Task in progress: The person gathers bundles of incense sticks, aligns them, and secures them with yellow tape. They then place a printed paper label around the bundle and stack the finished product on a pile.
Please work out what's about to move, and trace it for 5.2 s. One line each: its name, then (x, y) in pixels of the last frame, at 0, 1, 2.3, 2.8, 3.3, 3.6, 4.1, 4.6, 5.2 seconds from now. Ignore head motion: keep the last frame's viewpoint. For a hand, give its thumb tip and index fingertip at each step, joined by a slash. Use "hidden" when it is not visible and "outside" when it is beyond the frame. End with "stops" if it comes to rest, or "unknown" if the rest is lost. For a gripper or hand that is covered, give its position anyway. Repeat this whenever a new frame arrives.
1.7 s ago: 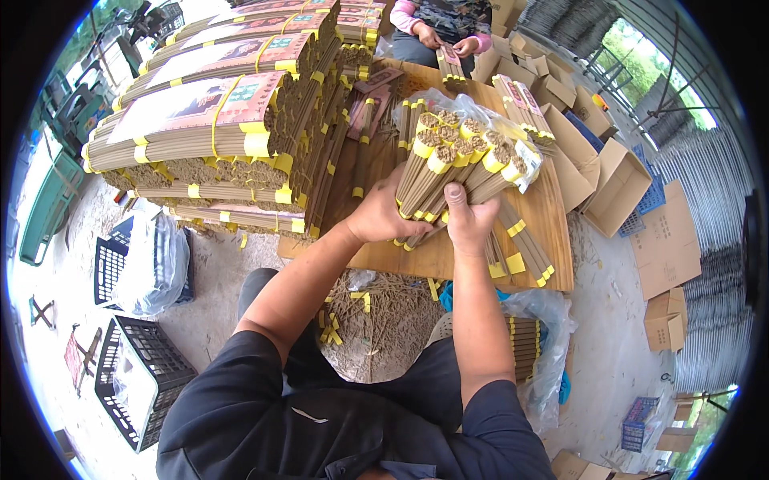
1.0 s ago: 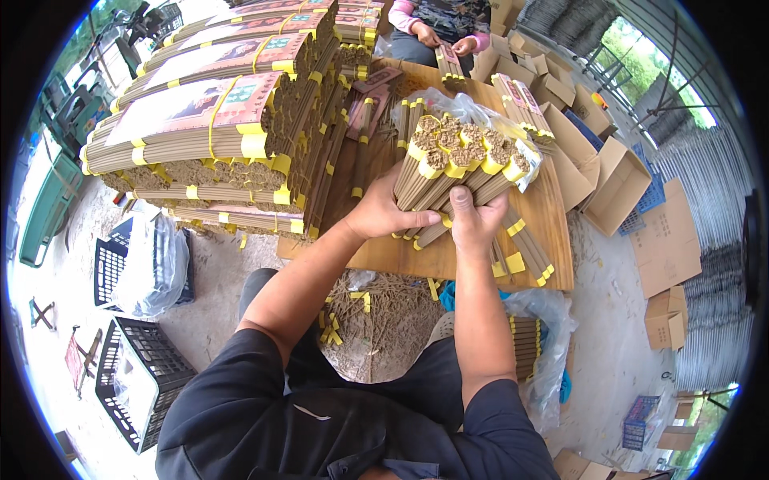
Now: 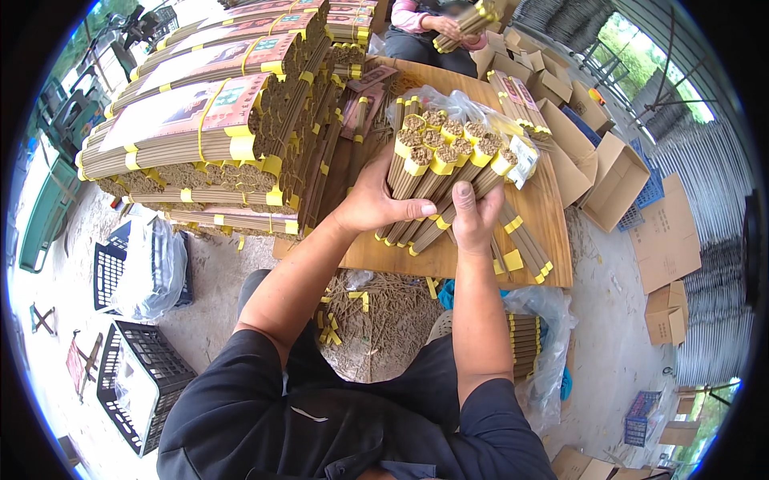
large bunch of yellow-taped incense bundles: (427, 180) (421, 179) (382, 171) (384, 168) (387, 168) (398, 162) (436, 175) (449, 192) (449, 190)
small bunch of yellow-taped incense bundles: (476, 188) (468, 190) (444, 168) (510, 216) (518, 220) stops
left hand: (435, 213)/(424, 145) (432, 210)/(429, 159) (398, 168)/(391, 121) (396, 162)/(393, 121) (405, 172)/(396, 129) (415, 177)/(402, 128) (432, 209)/(430, 150) (442, 245)/(435, 182) (450, 238)/(442, 173)
right hand: (461, 185)/(471, 146) (459, 175)/(481, 152) (442, 132)/(438, 122) (506, 158)/(518, 148) (464, 149)/(467, 138) (428, 156)/(428, 140) (442, 197)/(463, 145) (441, 204)/(471, 153) (463, 201)/(461, 157)

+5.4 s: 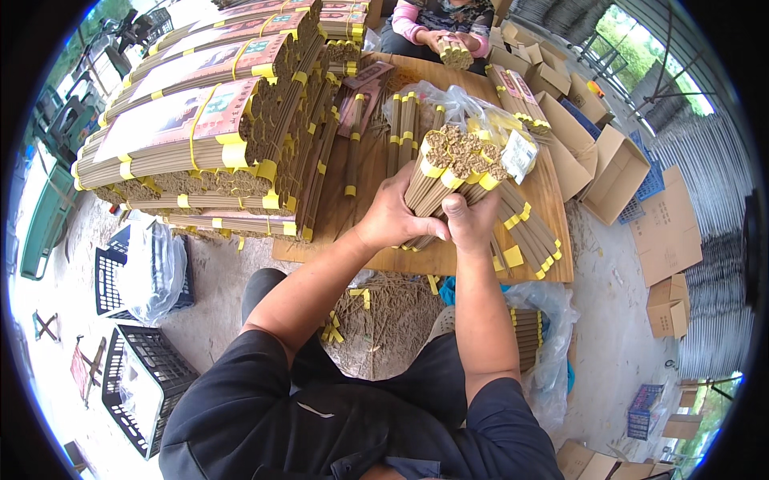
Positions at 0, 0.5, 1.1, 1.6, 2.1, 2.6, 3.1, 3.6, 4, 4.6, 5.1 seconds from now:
large bunch of yellow-taped incense bundles: (445, 188) (445, 190) (447, 190) (447, 191) (443, 189) (427, 208) (416, 262) (399, 229) (400, 223) (402, 222) (397, 217)
left hand: (449, 240)/(439, 168) (440, 233)/(439, 191) (432, 240)/(443, 202) (432, 235)/(441, 200) (432, 244)/(441, 201) (414, 229)/(431, 200) (406, 247)/(430, 238) (391, 220)/(420, 199) (389, 218)/(417, 192) (392, 220)/(421, 192) (387, 213)/(413, 187)
right hand: (452, 203)/(455, 156) (436, 210)/(451, 160) (426, 206)/(440, 163) (426, 203)/(440, 161) (424, 206)/(439, 164) (414, 175)/(454, 133) (423, 208)/(464, 191) (494, 348)/(495, 350) (487, 351)/(486, 362) (494, 343)/(492, 354) (499, 343)/(495, 349)

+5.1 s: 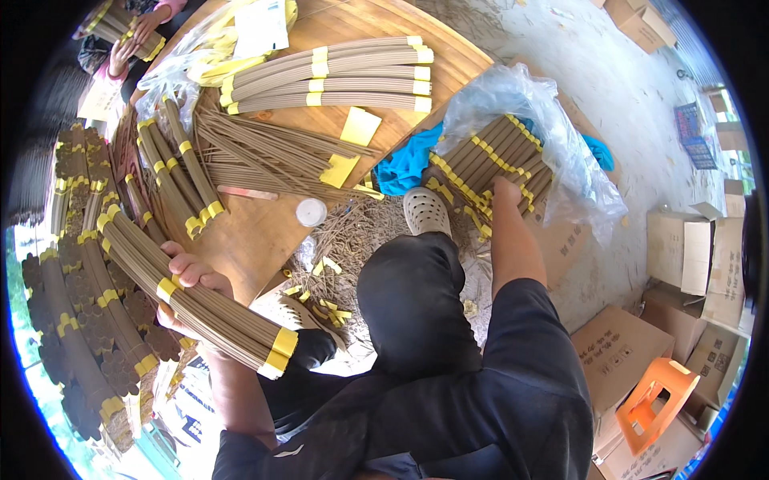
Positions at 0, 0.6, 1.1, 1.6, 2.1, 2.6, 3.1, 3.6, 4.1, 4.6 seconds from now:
large bunch of yellow-taped incense bundles: (180, 292) (163, 309) (166, 302) (163, 296) (162, 300) (162, 301) (158, 303) (154, 300) (158, 304) (161, 295)
small bunch of yellow-taped incense bundles: (514, 182) (542, 205) (160, 190) (146, 227) (160, 247) (156, 220) (261, 77) (277, 55) hidden hidden
single yellow-taped incense bundle: (185, 146) (185, 146) (185, 146) (185, 146) (185, 146) (185, 146) (185, 146) (185, 146) (187, 128) (143, 146)
left hand: (164, 313)/(165, 246) (146, 335)/(144, 267) (154, 321)/(166, 271) (153, 315)/(166, 261) (150, 319)/(164, 267) (150, 321)/(162, 268) (146, 319)/(155, 267) (145, 318)/(152, 265) (148, 318)/(158, 265) (151, 312)/(165, 258)
right hand: (495, 178)/(497, 186) (536, 190)/(544, 158) (161, 238)/(158, 206) (149, 257)/(139, 230) (152, 265)/(152, 253) (147, 244)/(149, 225) (232, 97)/(235, 64) (252, 65)/(241, 40) (175, 111)/(191, 100) (133, 102)/(154, 100)

